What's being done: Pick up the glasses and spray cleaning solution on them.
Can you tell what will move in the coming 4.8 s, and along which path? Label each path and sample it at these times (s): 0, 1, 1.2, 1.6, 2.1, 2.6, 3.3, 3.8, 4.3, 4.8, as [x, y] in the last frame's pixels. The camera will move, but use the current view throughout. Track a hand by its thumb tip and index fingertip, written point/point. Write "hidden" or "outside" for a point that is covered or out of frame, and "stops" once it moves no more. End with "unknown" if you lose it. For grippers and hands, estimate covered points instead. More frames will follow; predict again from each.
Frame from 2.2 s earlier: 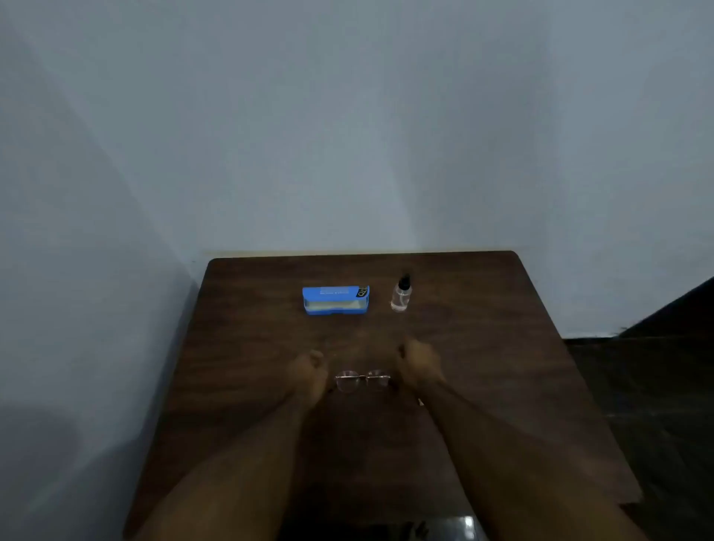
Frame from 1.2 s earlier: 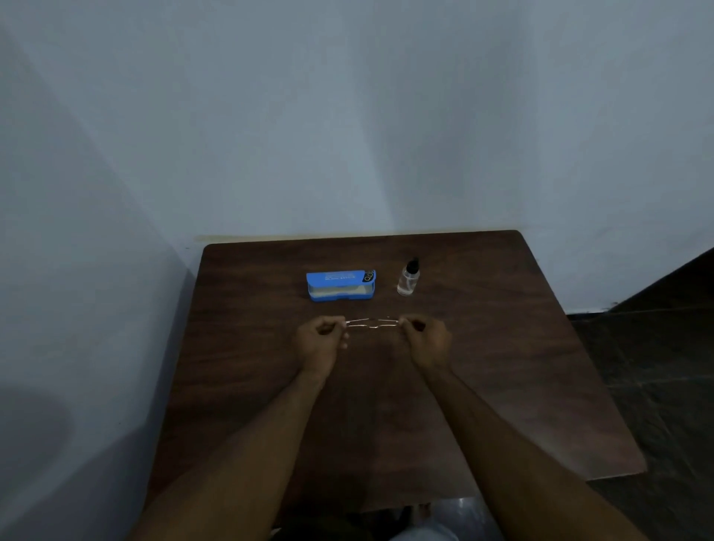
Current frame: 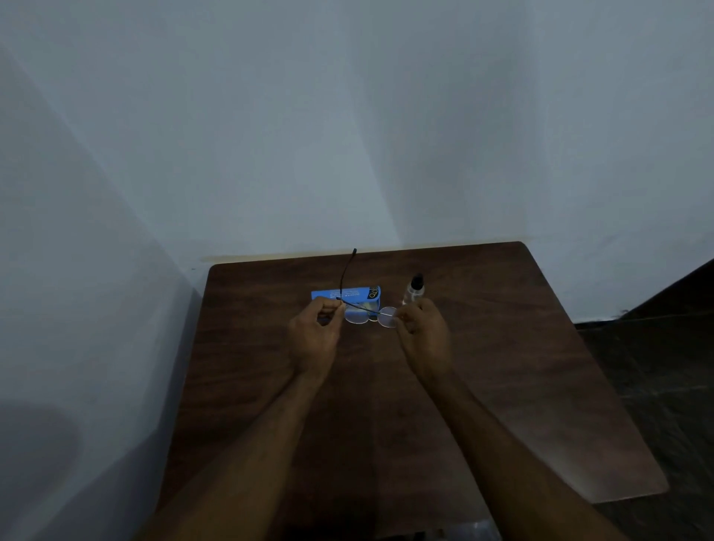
round metal-framed glasses: [373, 313] [372, 324] [374, 328] [393, 325] [405, 321] [383, 308] [374, 289] [383, 271] [387, 275] [368, 279]
small clear spray bottle with black top: [414, 291] [414, 291] [414, 291] [414, 291] [414, 291] [414, 291] [417, 289] [441, 290] [408, 301] [388, 307]
left hand: [341, 309]/[338, 306] [339, 308]/[332, 296] [340, 318]/[345, 312] [355, 328]/[360, 321] [372, 323]/[373, 320] [346, 318]/[350, 314] [335, 302]/[339, 297] [344, 279]/[347, 275] [347, 276]/[349, 271] [330, 280]/[330, 274]
right hand: [397, 321]/[397, 318] [408, 314]/[410, 311] [408, 313]/[410, 311] [419, 313]/[421, 328] [431, 310]/[432, 327] [421, 301]/[432, 289] [411, 289]/[416, 280] [424, 291]/[430, 277] [394, 317]/[392, 258] [374, 325]/[372, 270]

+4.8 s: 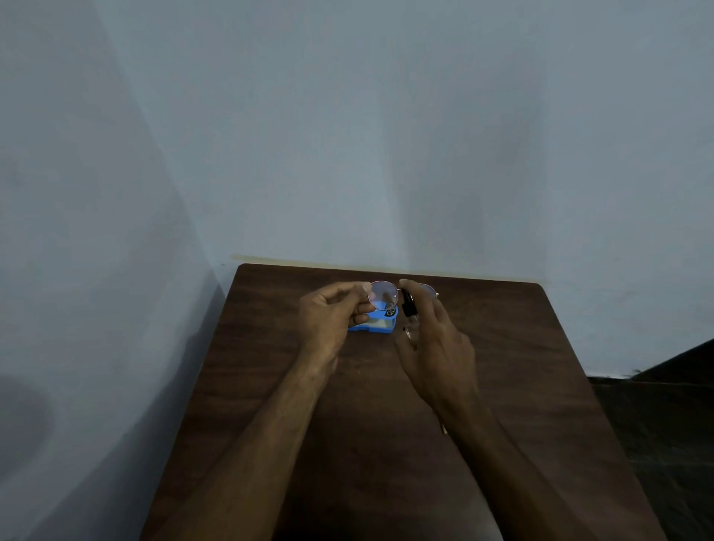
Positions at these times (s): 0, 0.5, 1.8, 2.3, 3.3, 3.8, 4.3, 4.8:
round metal-framed glasses: [398, 292] [404, 295] [395, 296] [395, 297] [396, 299] [402, 300] [406, 302] [412, 296]
small clear spray bottle with black top: [413, 321] [417, 317] [446, 330] [444, 329] [443, 322] [446, 323] [460, 320] [468, 332]
left hand: [361, 289]/[361, 284] [368, 291]/[369, 287] [356, 292]/[360, 288] [357, 293]/[360, 287] [360, 295]/[363, 290] [365, 297]/[367, 291] [371, 299]/[371, 294] [376, 296]/[379, 292]
right hand: [396, 337]/[403, 285] [410, 329]/[413, 278] [427, 329]/[439, 297] [427, 329]/[439, 296] [427, 322]/[441, 294] [429, 327]/[443, 297] [440, 323]/[463, 291] [453, 333]/[455, 327]

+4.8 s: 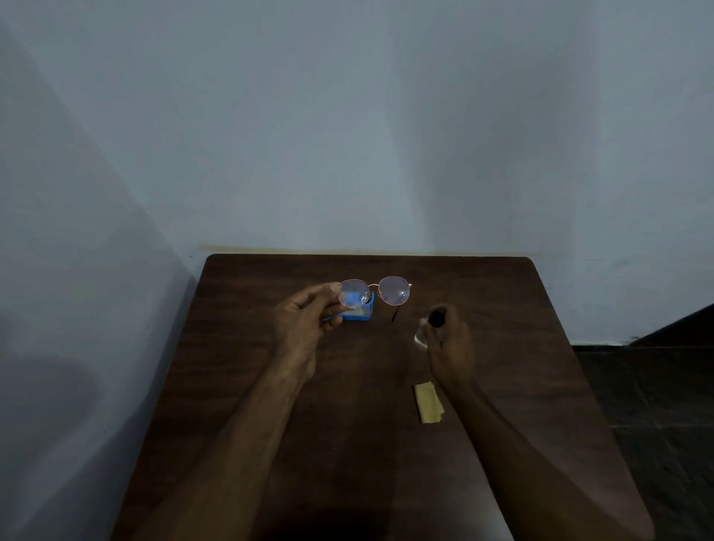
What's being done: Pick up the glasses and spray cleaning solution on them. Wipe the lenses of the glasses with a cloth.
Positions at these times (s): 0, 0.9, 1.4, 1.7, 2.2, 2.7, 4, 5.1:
round metal-framed glasses: [374, 289] [388, 295] [396, 312] [391, 313] [407, 316] [409, 308] [371, 300] [376, 298]
yellow cleaning cloth: [428, 403] [428, 403] [425, 399] [417, 389] [417, 324] [404, 321] [371, 315] [385, 312]
left hand: [334, 291]/[337, 286] [346, 301]/[351, 298] [353, 317]/[357, 313] [347, 319]/[352, 314] [370, 317]/[370, 310] [373, 311]/[375, 304] [357, 305]/[360, 300] [334, 294]/[338, 288]
right hand: [426, 322]/[428, 316] [417, 325]/[435, 305] [422, 393]/[437, 388] [415, 385]/[422, 394] [421, 325]/[421, 311] [400, 332]/[401, 327] [379, 323]/[374, 316] [387, 321]/[385, 310]

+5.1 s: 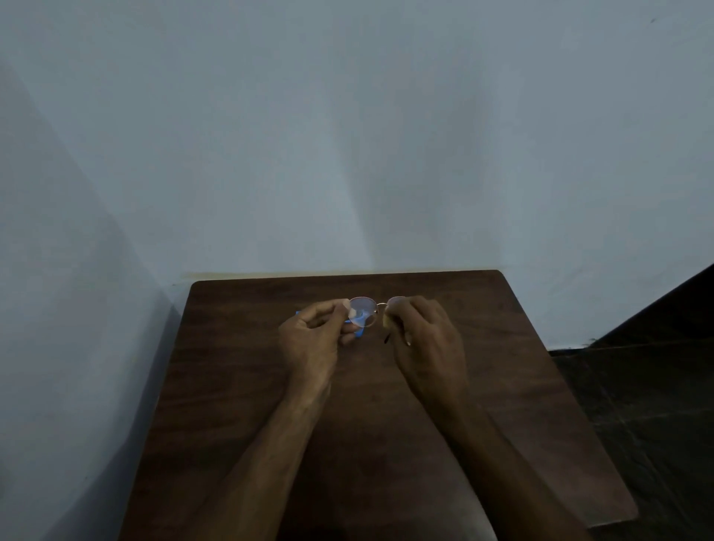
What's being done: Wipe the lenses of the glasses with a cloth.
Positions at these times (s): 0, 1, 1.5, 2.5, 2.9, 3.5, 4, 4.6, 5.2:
round metal-framed glasses: [380, 307] [380, 302] [380, 300] [386, 294] [382, 299] [387, 304] [391, 298] [384, 295] [355, 296]
yellow cleaning cloth: [388, 320] [396, 295] [385, 308] [403, 290] [387, 293] [393, 296] [366, 301] [363, 304] [363, 284]
right hand: [393, 328]/[390, 318] [403, 298]/[402, 295] [395, 315]/[392, 308] [408, 296]/[407, 294] [397, 301]/[394, 295] [406, 304]/[402, 298] [370, 308]/[365, 289] [364, 305]/[359, 303] [362, 287]/[361, 279]

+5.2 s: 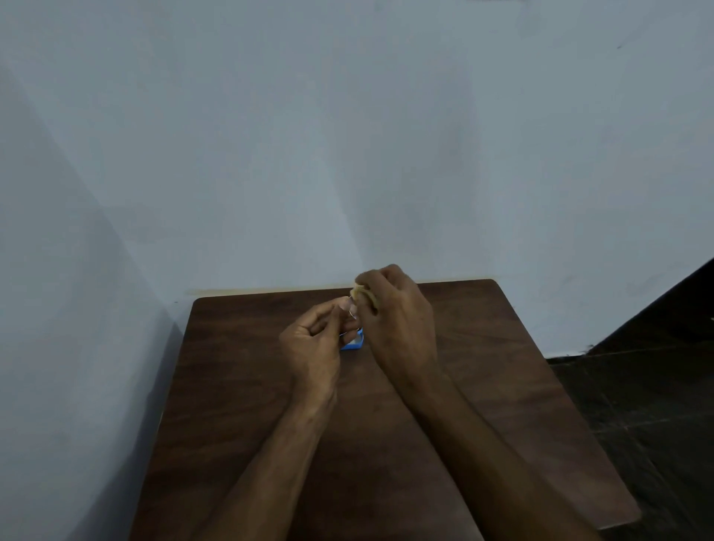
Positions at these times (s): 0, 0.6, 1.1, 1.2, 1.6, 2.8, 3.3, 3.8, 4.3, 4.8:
round metal-framed glasses: [355, 306] [350, 302] [367, 297] [351, 298] [365, 297] [362, 291] [360, 291] [364, 295] [367, 287] [346, 295]
yellow cleaning cloth: [361, 293] [357, 297] [347, 299] [358, 298] [379, 291] [375, 283] [374, 295] [371, 286] [332, 292] [354, 286]
left hand: [339, 306]/[341, 299] [331, 304]/[332, 296] [329, 302]/[329, 295] [327, 299]/[328, 293] [325, 300]/[323, 295] [318, 296]/[319, 292] [318, 294]/[317, 292] [325, 298]/[325, 292] stops
right hand: [361, 297]/[360, 289] [360, 304]/[357, 296] [347, 302]/[348, 301] [361, 304]/[363, 304] [381, 296]/[383, 293] [381, 288]/[380, 285] [378, 303]/[377, 299] [375, 288]/[375, 287] [338, 306]/[337, 302] [356, 291]/[354, 286]

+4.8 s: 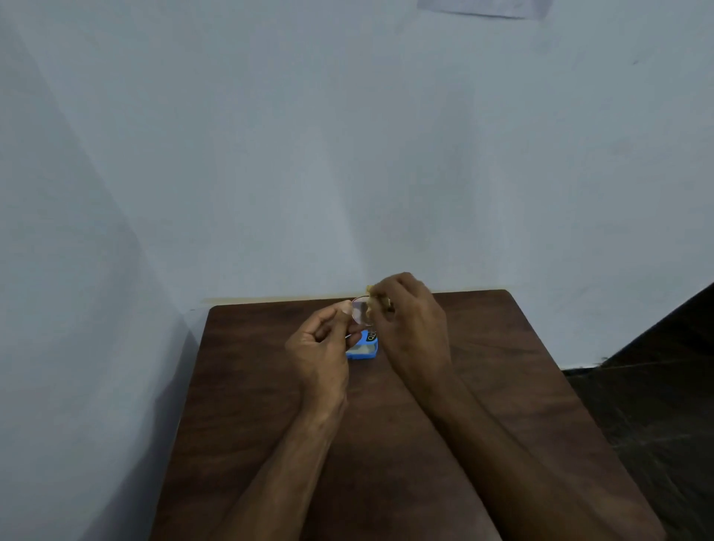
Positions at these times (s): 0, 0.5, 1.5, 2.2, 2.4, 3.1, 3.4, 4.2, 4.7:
round metal-framed glasses: [367, 306] [369, 299] [378, 296] [384, 295] [363, 301] [362, 299] [386, 296] [377, 293] [364, 298]
yellow cleaning cloth: [376, 297] [375, 298] [390, 292] [361, 303] [369, 288] [367, 291] [407, 286] [390, 298] [371, 288]
right hand: [378, 302]/[376, 297] [379, 300]/[375, 292] [394, 296]/[394, 291] [365, 310]/[363, 305] [371, 292]/[370, 288] [371, 297]/[369, 294] [415, 286]/[412, 285] [398, 303]/[396, 299] [377, 292]/[374, 289]

